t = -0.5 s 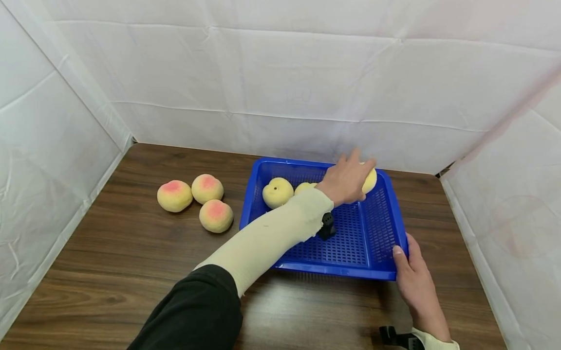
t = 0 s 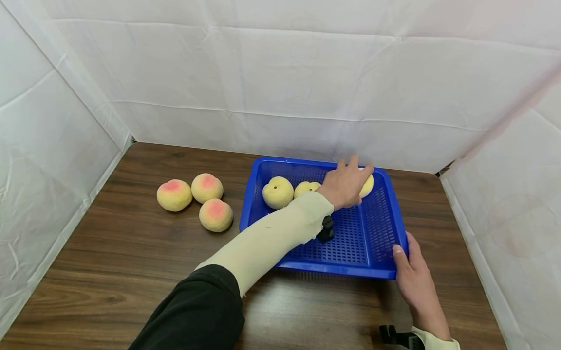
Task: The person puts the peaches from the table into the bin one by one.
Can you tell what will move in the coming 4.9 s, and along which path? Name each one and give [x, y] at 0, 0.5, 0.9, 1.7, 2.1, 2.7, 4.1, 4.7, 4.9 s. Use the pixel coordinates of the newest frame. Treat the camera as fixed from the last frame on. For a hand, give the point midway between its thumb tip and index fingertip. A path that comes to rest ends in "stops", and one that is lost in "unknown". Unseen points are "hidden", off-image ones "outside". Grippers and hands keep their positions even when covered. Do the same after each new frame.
pale yellow peach: [361, 185] [357, 190] [354, 195] [348, 200] stops
left hand: [367, 184] [364, 190] [360, 195] [354, 200] [353, 200] [353, 201] [362, 199] [358, 179] [347, 171]

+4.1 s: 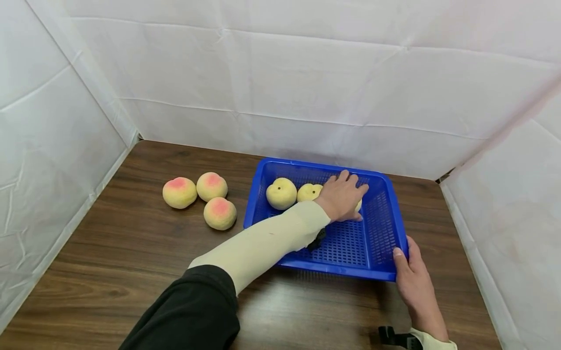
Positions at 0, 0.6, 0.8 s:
left hand: [364, 201] [361, 182] [350, 174]

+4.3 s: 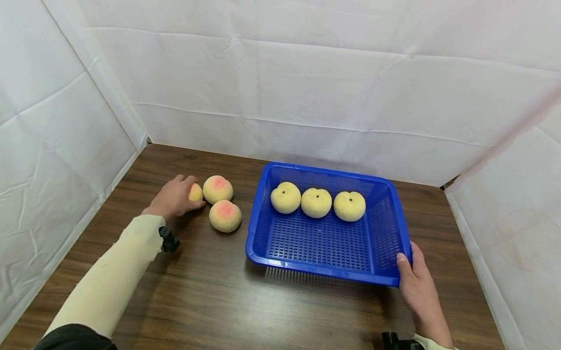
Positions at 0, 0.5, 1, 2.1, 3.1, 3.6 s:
yellow peach with pink blush: [190, 195] [190, 194] [188, 193] [184, 189] [177, 181] [173, 177]
left hand: [206, 191] [206, 189] [204, 189] [200, 185] [194, 180] [189, 176]

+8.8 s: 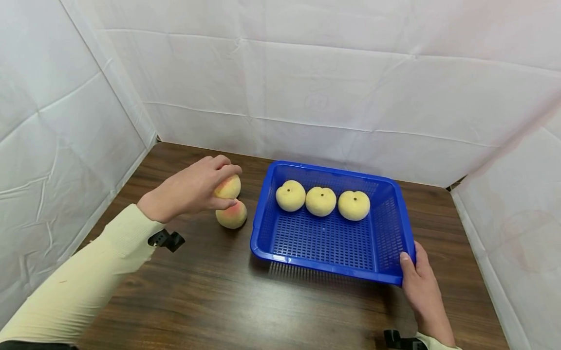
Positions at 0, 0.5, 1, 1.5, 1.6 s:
yellow peach with pink blush: [225, 186] [230, 187] [239, 190] [247, 192] hidden
left hand: [243, 189] [248, 190] [254, 193] [262, 195] unknown

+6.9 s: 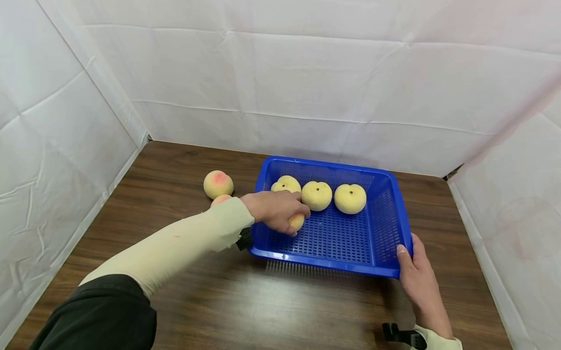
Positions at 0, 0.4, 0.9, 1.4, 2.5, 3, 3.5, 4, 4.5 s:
yellow peach with pink blush: [291, 219] [290, 221] [287, 224] [284, 228] stops
left hand: [304, 224] [302, 228] [299, 232] [295, 234] [294, 236] [294, 235] [296, 234] [299, 229] [299, 225]

